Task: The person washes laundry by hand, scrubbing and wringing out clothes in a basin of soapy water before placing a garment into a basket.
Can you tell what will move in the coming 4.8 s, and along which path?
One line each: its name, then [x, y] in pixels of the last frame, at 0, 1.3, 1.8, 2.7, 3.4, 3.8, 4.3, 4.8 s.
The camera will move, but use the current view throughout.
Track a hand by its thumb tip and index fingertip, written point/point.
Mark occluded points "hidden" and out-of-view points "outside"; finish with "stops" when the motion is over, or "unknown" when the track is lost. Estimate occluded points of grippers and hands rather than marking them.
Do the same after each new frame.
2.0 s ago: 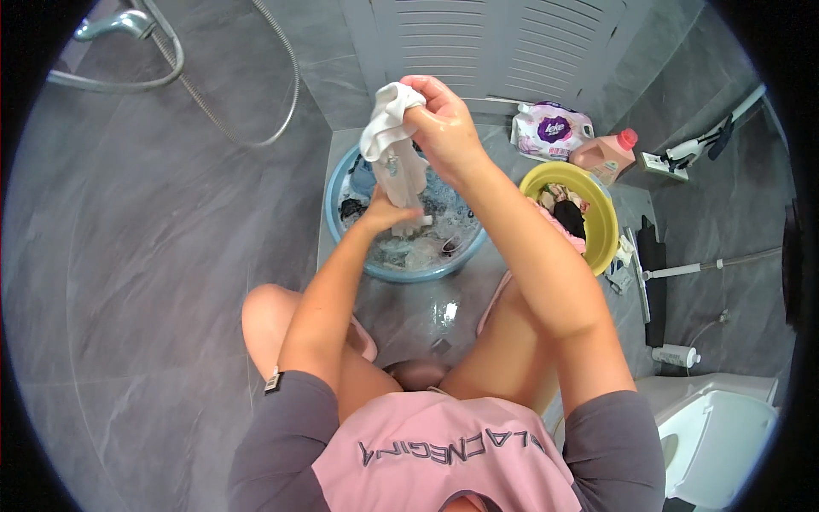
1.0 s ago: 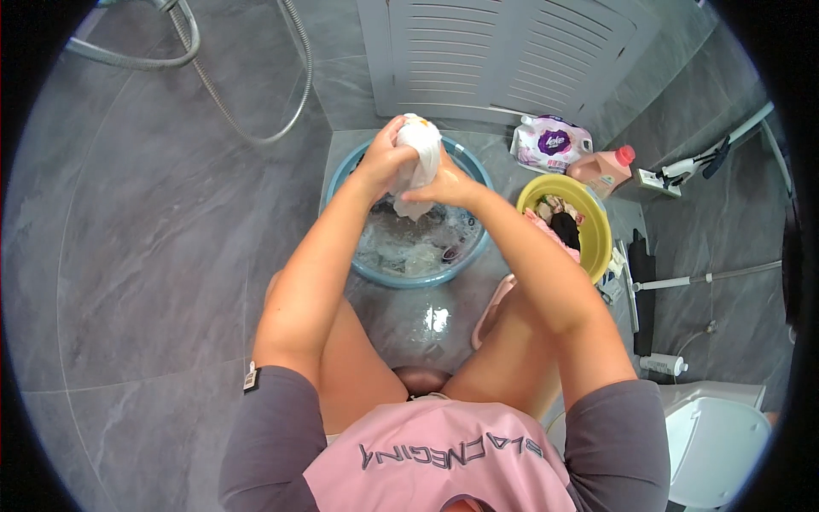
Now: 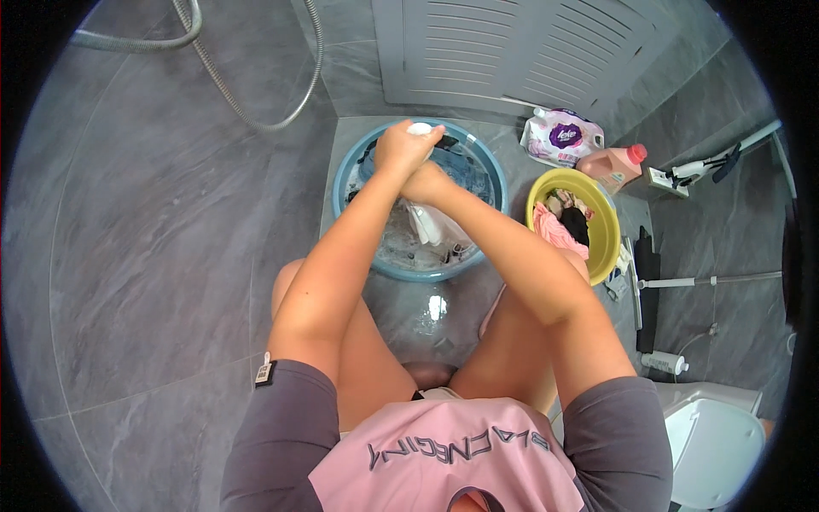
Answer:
white printed garment: [420, 192] [438, 143] [433, 132] [386, 96] [445, 103] [444, 104] [413, 152] [420, 197]
left hand: [439, 136]/[420, 138] [450, 182]/[454, 160] [446, 179]/[426, 171] [434, 131]/[434, 111] [461, 155]/[449, 144] [451, 156]/[441, 145] [424, 149]/[436, 153] [421, 218]/[425, 224]
right hand: [383, 183]/[385, 169] [426, 112]/[424, 116] [406, 125]/[414, 115] [412, 166]/[401, 143] [416, 185]/[423, 190] [411, 178]/[419, 193] [461, 164]/[471, 111] [471, 177]/[450, 153]

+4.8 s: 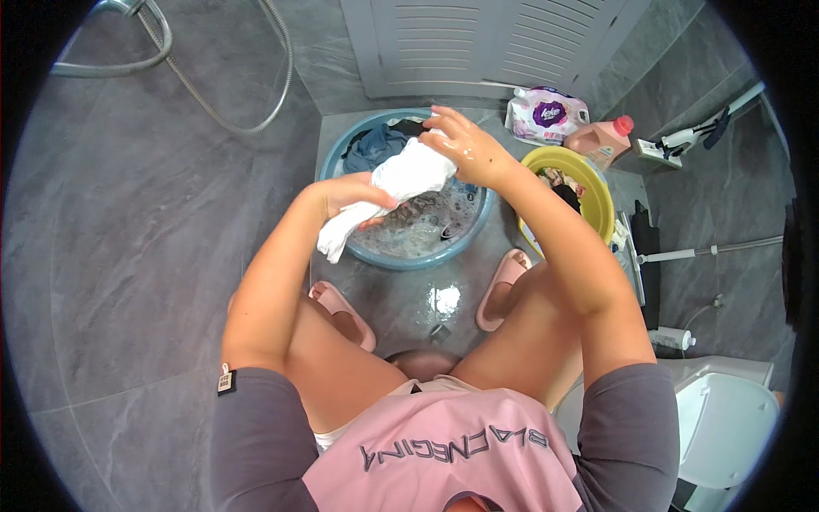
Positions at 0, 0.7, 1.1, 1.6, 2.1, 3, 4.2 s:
white printed garment: [398, 182] [399, 170] [406, 177] [386, 228] [397, 205] [380, 178] [375, 149]
left hand: [398, 202]/[405, 208] [402, 185]/[394, 140] [410, 187]/[405, 164] [420, 184]/[420, 201] [417, 206]/[414, 189] [396, 184]/[393, 181] [378, 110]/[381, 104]
right hand: [449, 159]/[423, 136] [436, 161]/[427, 145] [424, 190]/[423, 179] [432, 181]/[405, 155] [431, 169]/[426, 160] [403, 215]/[406, 211] [414, 124]/[381, 147]

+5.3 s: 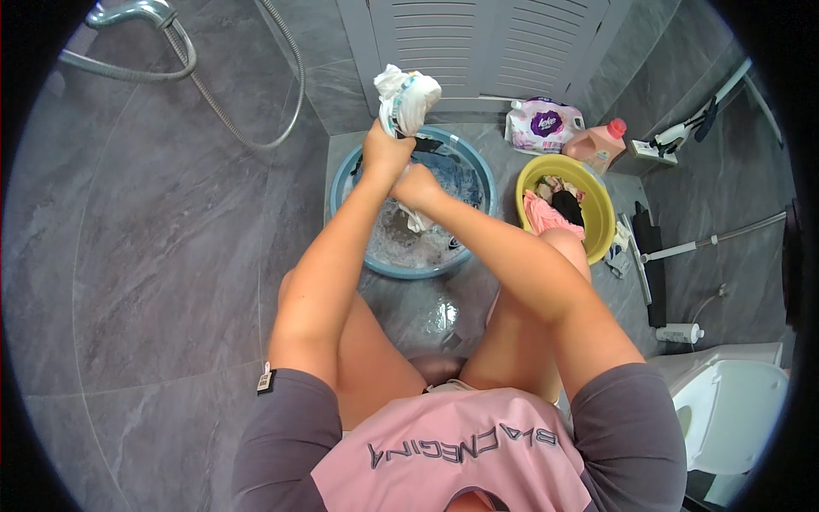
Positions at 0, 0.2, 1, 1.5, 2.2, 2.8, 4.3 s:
white printed garment: [406, 122] [412, 130] [432, 114] [424, 119] [431, 131] [418, 106] [504, 150]
left hand: [411, 139]/[400, 125] [411, 149]/[397, 133] [412, 155]/[419, 146] [442, 182]/[432, 183] [436, 187]/[424, 190] [398, 151]/[395, 131] [452, 125]/[450, 124]
right hand: [379, 185]/[390, 174] [384, 194]/[395, 191] [401, 145]/[401, 136] [398, 148]/[401, 135] [405, 156]/[416, 137] [397, 139]/[416, 123] [537, 119]/[530, 116]

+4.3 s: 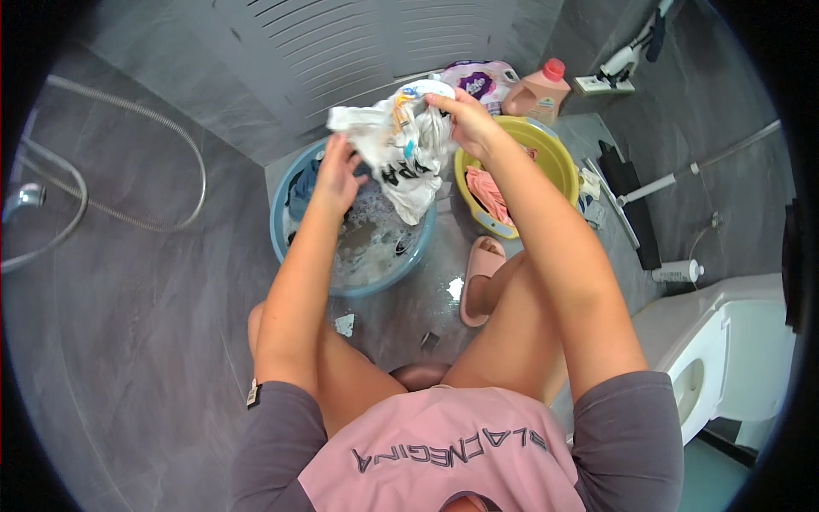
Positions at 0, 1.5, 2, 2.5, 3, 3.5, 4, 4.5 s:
white printed garment: [402, 145] [490, 168] stops
light blue garment: hidden hidden hidden [354, 269] [316, 238] [309, 204] [328, 210] [327, 217]
gray-green garment: [357, 237] [357, 237] [357, 237] [357, 237] [360, 219] [348, 238] [334, 262] [334, 262]
left hand: [343, 135]/[348, 130] [478, 202]/[484, 183] [357, 241]/[346, 223] [337, 260]/[335, 261] [279, 210]/[286, 209] [275, 153]/[283, 156] [299, 209]/[287, 188] [313, 186]/[313, 172]
right hand: [428, 97]/[424, 95] [497, 190]/[495, 178] [398, 206]/[394, 190] [377, 248]/[373, 247] [365, 176]/[371, 173] [328, 221]/[327, 180] [352, 175]/[349, 166] [316, 203]/[315, 193]

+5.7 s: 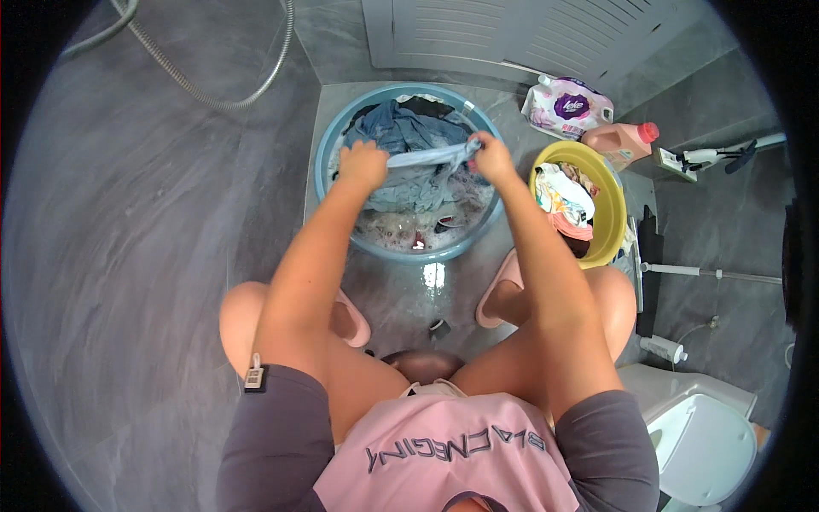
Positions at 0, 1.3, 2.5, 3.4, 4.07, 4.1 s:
light blue garment: [420, 177] [405, 166] [391, 166] [394, 173] [407, 162] [413, 163]
left hand: [383, 172]/[380, 165] [386, 156]/[371, 147] [372, 106]/[386, 114] [365, 161]/[352, 151] [369, 89]/[391, 100] [381, 94]/[404, 106]
right hand: [474, 153]/[468, 142] [422, 128]/[429, 125] [385, 113]/[382, 132] [421, 107]/[431, 93] [384, 109]/[392, 115] [392, 102]/[401, 114]

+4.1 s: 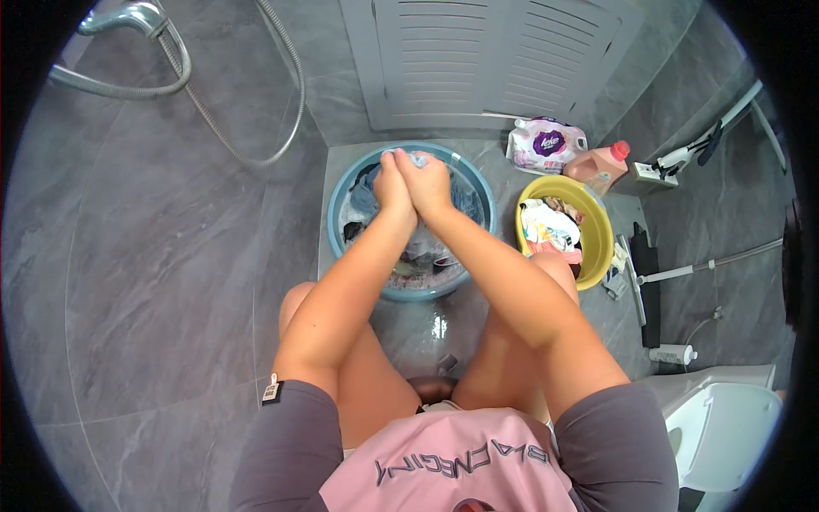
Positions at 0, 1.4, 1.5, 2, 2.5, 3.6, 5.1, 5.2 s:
light blue garment: [415, 205] [430, 220] [428, 223] [424, 197] [417, 191] [390, 211] [396, 213] [415, 217]
left hand: [385, 151]/[404, 159] [405, 170]/[419, 179] [407, 169]/[422, 180] [424, 213]/[409, 190] [367, 181]/[368, 173] [361, 143]/[383, 160] [376, 165]/[391, 172] [392, 173]/[409, 177]
right hand: [394, 156]/[402, 166] [418, 159]/[420, 169] [417, 159]/[416, 170] [447, 118]/[448, 135] [459, 121]/[463, 131] [371, 168]/[383, 186] [386, 194]/[395, 191] [397, 166]/[405, 179]

